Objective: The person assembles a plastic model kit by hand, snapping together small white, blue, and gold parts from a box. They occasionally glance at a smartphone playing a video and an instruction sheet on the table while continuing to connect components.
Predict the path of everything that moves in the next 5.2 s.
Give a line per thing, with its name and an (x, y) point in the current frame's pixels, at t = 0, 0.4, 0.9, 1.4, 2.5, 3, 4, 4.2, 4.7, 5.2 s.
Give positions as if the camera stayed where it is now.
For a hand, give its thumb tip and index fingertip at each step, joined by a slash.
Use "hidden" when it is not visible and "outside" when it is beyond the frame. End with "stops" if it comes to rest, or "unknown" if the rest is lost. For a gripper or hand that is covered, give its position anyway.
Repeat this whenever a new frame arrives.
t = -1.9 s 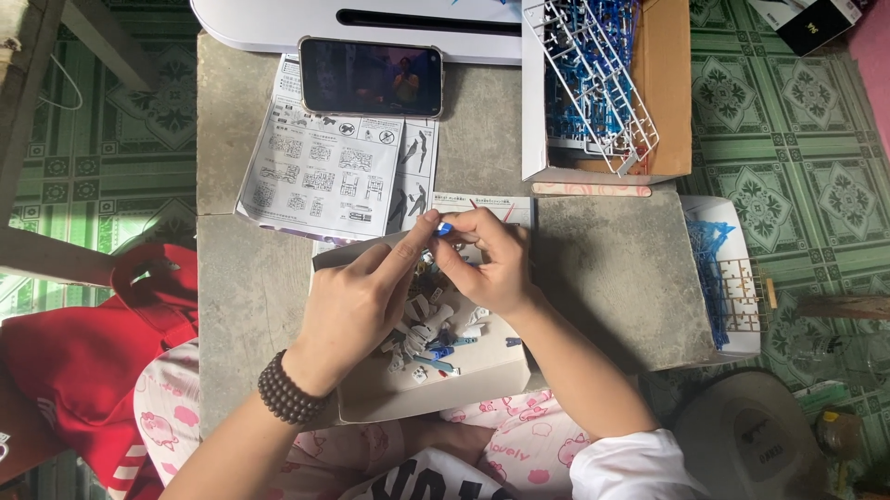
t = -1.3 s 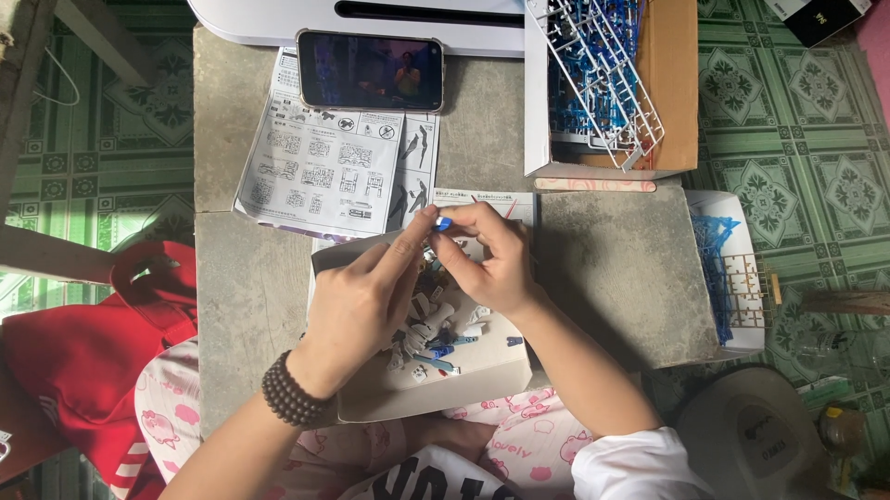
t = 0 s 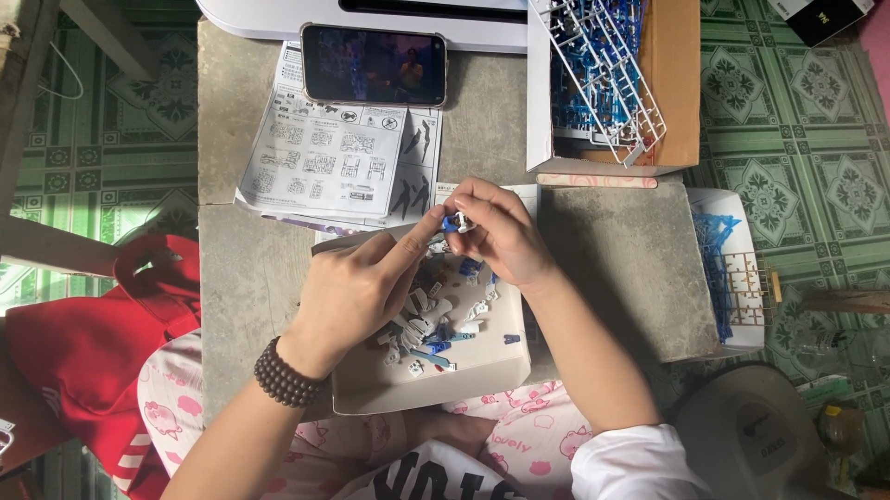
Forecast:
blue and white model limb piece: (449, 225) (449, 230) (459, 230) (419, 255) (415, 244) (418, 261) (410, 250) (404, 248) stops
small white and gold model part: (462, 221) (463, 222) (477, 211) (443, 245) (436, 239) (439, 259) (434, 246) (430, 250) (434, 235) (426, 224)
left hand: (410, 246)/(444, 211) (410, 253)/(445, 216) (420, 278)/(434, 252) (419, 269)/(413, 257) (412, 254)/(402, 264) (413, 267)/(400, 302) (410, 258)/(394, 293) (403, 252)/(390, 291) (397, 253)/(386, 271) (406, 268)/(398, 249)
right hand: (460, 195)/(443, 206) (458, 198)/(453, 218) (468, 181)/(451, 207) (454, 219)/(427, 236) (434, 244)/(417, 243) (430, 277)/(429, 256) (442, 246)/(418, 245) (431, 252)/(419, 245) (443, 217)/(426, 225) (436, 218)/(418, 210)

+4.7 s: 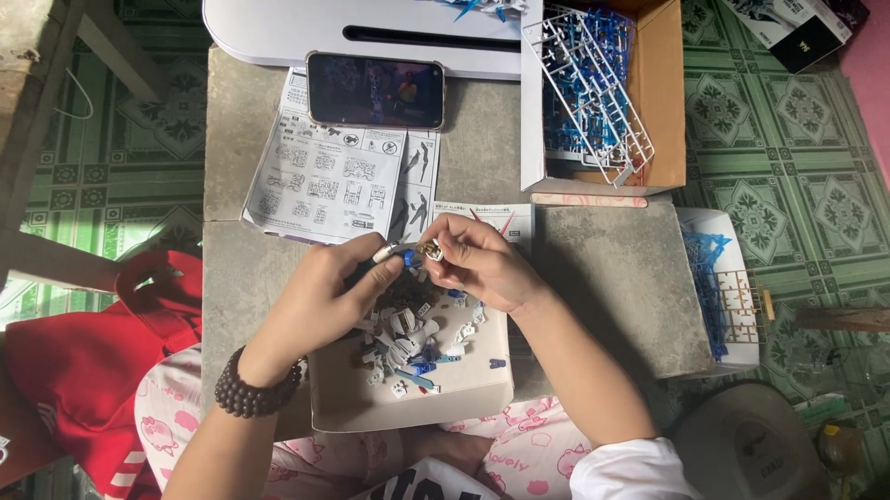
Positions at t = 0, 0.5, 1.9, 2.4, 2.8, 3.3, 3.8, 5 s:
blue and white model limb piece: (398, 256) (400, 257) (417, 300) (417, 300) hidden hidden hidden hidden
small white and gold model part: (432, 250) (426, 240) (410, 233) (410, 241) (407, 244) (412, 241) (417, 238) (425, 229)
left hand: (397, 266)/(387, 283) (405, 281)/(399, 263) (372, 232)/(381, 207) (404, 253)/(406, 235) (409, 257)/(402, 243) (411, 266)/(399, 260) (399, 256)/(396, 261) (380, 239)/(394, 265)
right hand: (441, 233)/(425, 241) (435, 234)/(418, 227) (418, 239)/(406, 218) (410, 254)/(402, 230) (414, 246)/(400, 232) (418, 248)/(398, 241) (429, 235)/(405, 232) (434, 224)/(409, 219)

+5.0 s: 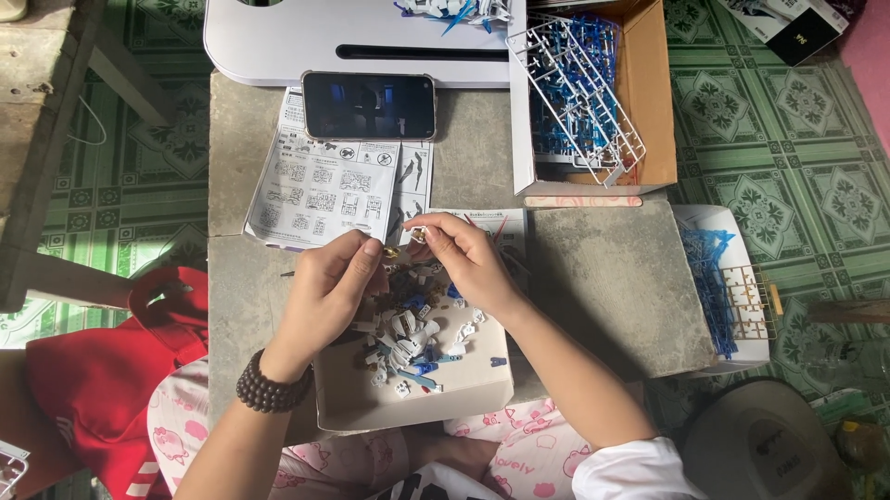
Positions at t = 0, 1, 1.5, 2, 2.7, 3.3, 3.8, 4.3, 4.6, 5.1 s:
small white and gold model part: (417, 235) (415, 240) (413, 242) (410, 245) (400, 253) (398, 252) (399, 254) (399, 255) (399, 259) (404, 249)
left hand: (372, 245)/(387, 271) (378, 246)/(387, 283) (382, 248)/(390, 285) (387, 255)/(390, 280) (398, 259)/(395, 251) (392, 261)/(388, 256) (392, 260)/(388, 259) (394, 261)/(391, 261) (393, 266)/(389, 264) (393, 260)/(398, 247)
right hand: (425, 230)/(402, 226) (422, 234)/(397, 231) (421, 235)/(398, 231) (419, 238)/(398, 233) (407, 259)/(401, 241) (410, 257)/(404, 248) (412, 256)/(402, 259) (409, 255)/(404, 264) (411, 257)/(412, 272) (417, 247)/(409, 247)

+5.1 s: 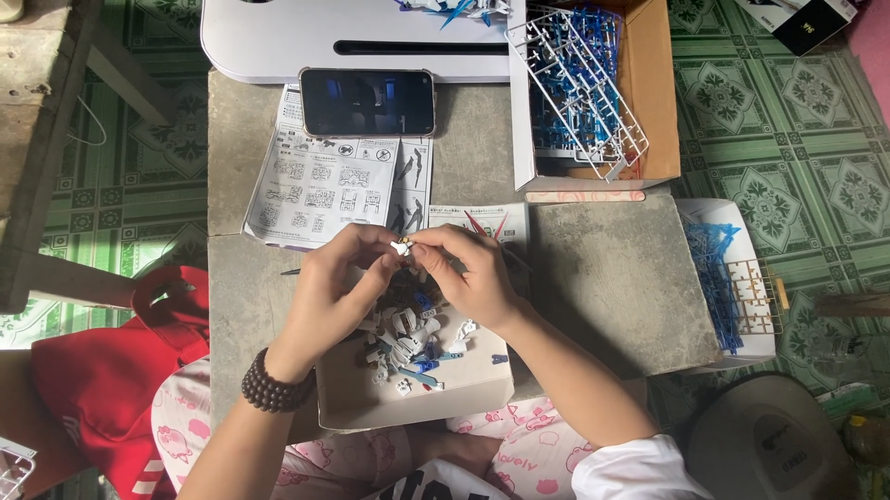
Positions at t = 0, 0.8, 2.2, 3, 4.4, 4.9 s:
small white and gold model part: (402, 247) (402, 252) (404, 261) (411, 272) (415, 273) (417, 283)
left hand: (391, 258)/(396, 245) (396, 262)/(392, 241) (395, 266)/(397, 241) (388, 271)/(393, 241) (403, 270)/(414, 274) (419, 296)/(415, 294)
right hand: (415, 245)/(407, 245) (410, 261)/(404, 241) (412, 265)/(412, 260) (419, 277)/(420, 268) (423, 278)/(421, 268) (420, 289)/(419, 282)

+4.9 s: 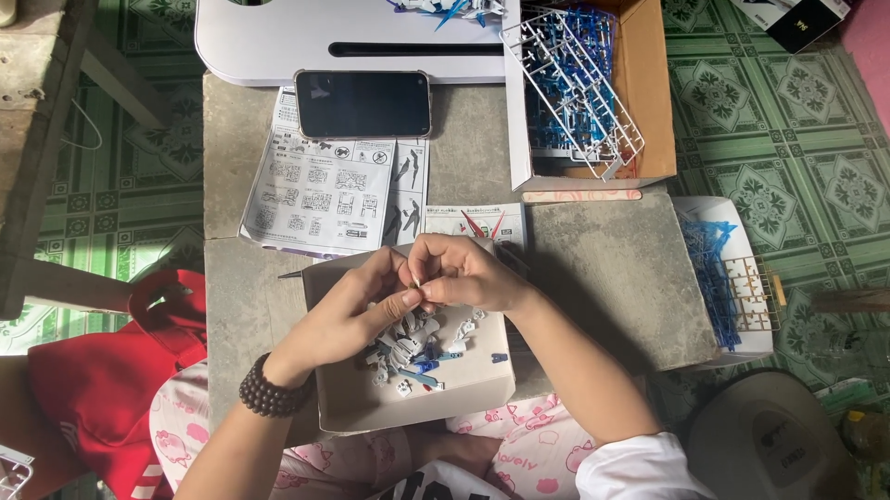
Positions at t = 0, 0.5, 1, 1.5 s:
left hand: (417, 297)/(413, 294) (390, 254)/(399, 275) (396, 261)/(398, 255) (385, 283)/(392, 276)
right hand: (419, 290)/(418, 282) (423, 275)/(416, 267) (410, 282)/(401, 272) (417, 257)/(407, 252)

